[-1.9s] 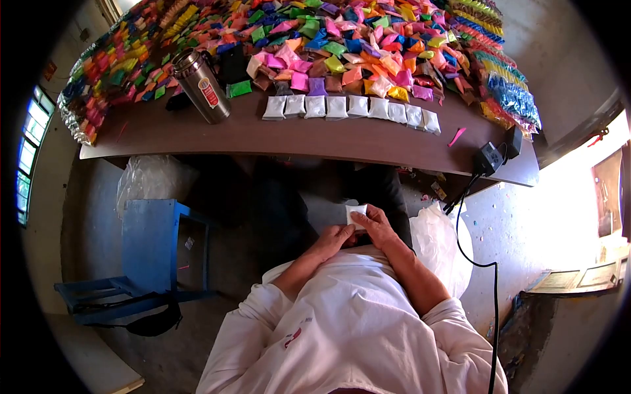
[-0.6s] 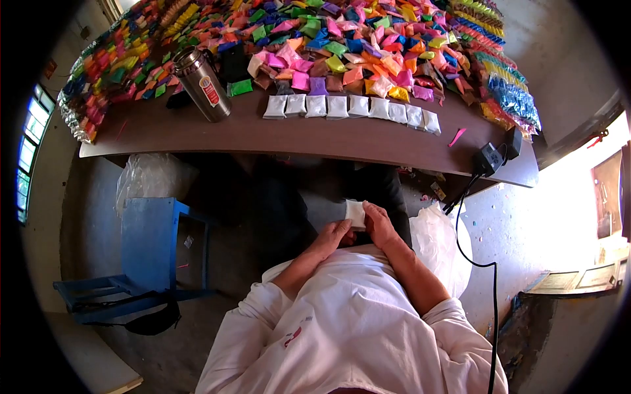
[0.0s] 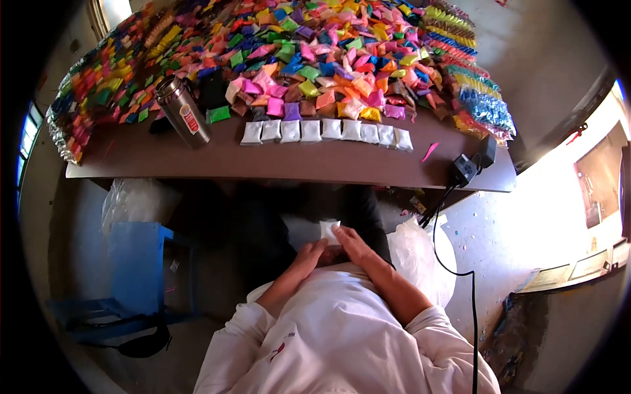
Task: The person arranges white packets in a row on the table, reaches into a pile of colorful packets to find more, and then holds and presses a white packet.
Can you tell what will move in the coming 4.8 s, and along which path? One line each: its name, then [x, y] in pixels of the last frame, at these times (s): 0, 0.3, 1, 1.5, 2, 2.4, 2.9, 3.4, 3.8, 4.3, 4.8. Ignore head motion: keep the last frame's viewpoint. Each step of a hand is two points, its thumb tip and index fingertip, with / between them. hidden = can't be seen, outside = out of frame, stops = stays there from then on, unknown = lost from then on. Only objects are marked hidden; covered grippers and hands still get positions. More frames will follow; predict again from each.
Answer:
small white packet: [329, 231] [337, 228] [427, 139] [417, 139] [416, 135] [413, 131] [417, 134] stops
left hand: [323, 239]/[331, 250] [325, 239]/[331, 250] [324, 239]/[324, 255] [320, 237]/[318, 251] [318, 231]/[318, 243] [316, 228]/[317, 241] stops
right hand: [333, 229]/[326, 234] [336, 228]/[332, 230] [431, 134]/[435, 139] [423, 132]/[428, 128] [410, 140]/[416, 132] [408, 135]/[412, 129] [374, 131]/[378, 124] [360, 125]/[364, 118] [332, 128]/[332, 117] [305, 128]/[305, 115] [289, 132]/[288, 119]

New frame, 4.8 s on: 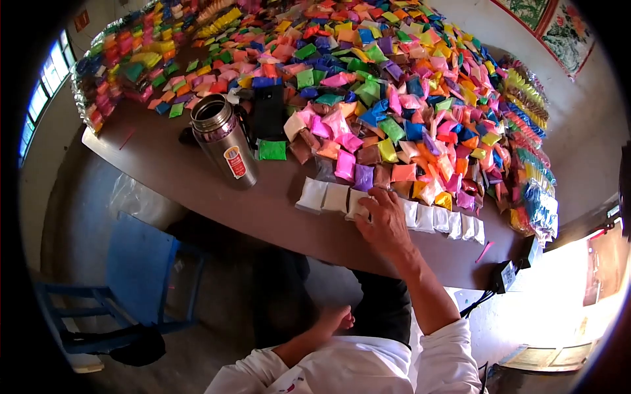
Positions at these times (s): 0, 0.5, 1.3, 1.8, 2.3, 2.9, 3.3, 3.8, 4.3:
left hand: [349, 306]/[347, 317] [339, 300]/[343, 311] [303, 266]/[300, 264] [301, 265]/[298, 258] [307, 265]/[300, 250] [310, 262]/[303, 249] [316, 259]/[311, 245] [301, 262]/[296, 248] [298, 266]/[293, 251]
right hand: [361, 215]/[365, 199] [320, 209]/[325, 195] [361, 154]/[368, 134] [413, 171]/[418, 142] [446, 121]/[458, 106] [491, 123]/[504, 114] [406, 134]/[407, 110] [405, 113]/[405, 98] [438, 92]/[445, 85]

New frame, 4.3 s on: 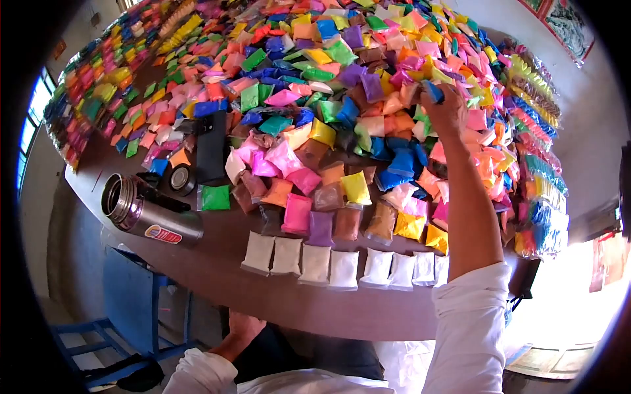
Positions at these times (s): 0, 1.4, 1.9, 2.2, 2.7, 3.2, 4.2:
right hand: [425, 97]/[435, 86] [324, 126]/[315, 102] [395, 120]/[391, 107] [358, 109]/[356, 92] [401, 146]/[399, 136] [401, 120]/[400, 111] [404, 106]/[400, 110]

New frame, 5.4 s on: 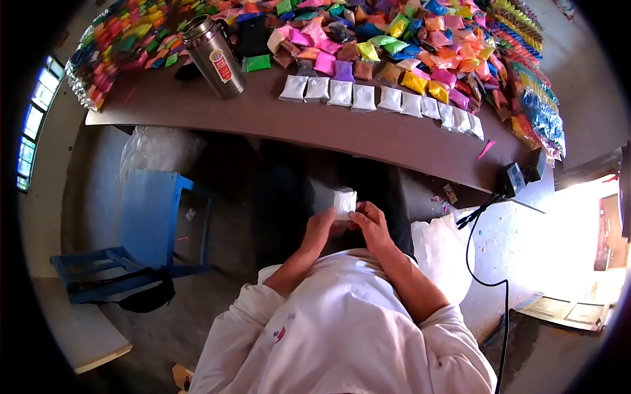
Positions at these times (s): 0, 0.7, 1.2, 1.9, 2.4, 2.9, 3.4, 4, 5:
small white packet: [344, 203] [353, 211] [359, 214] [360, 214] [358, 212] [356, 211] [359, 211] [354, 214] [355, 206]
left hand: [330, 208]/[339, 218] [347, 218]/[347, 224] [352, 221]/[352, 229] [352, 220]/[351, 228] [350, 218]/[351, 226] [349, 216]/[350, 228] [345, 212]/[351, 226] [349, 216]/[352, 220] [346, 212]/[348, 224]

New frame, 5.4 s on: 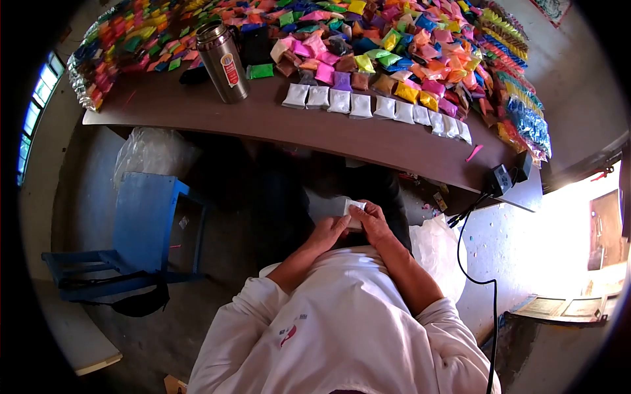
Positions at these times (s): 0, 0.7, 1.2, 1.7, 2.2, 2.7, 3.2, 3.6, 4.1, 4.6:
small white packet: [354, 213] [356, 179] [276, 87] [267, 92] stops
left hand: [349, 217]/[347, 229] [345, 215]/[345, 229] [339, 214]/[340, 227] [335, 213]/[339, 230] [336, 214]/[337, 230] [339, 214]/[339, 231] stops
right hand: [353, 207]/[350, 208] [358, 186]/[368, 169] [273, 86]/[284, 83] [268, 99]/[268, 88] [252, 111]/[272, 89] [308, 112]/[332, 92] [353, 106]/[378, 90] [347, 108]/[371, 95] [390, 111]/[414, 104] [434, 117]/[449, 115]

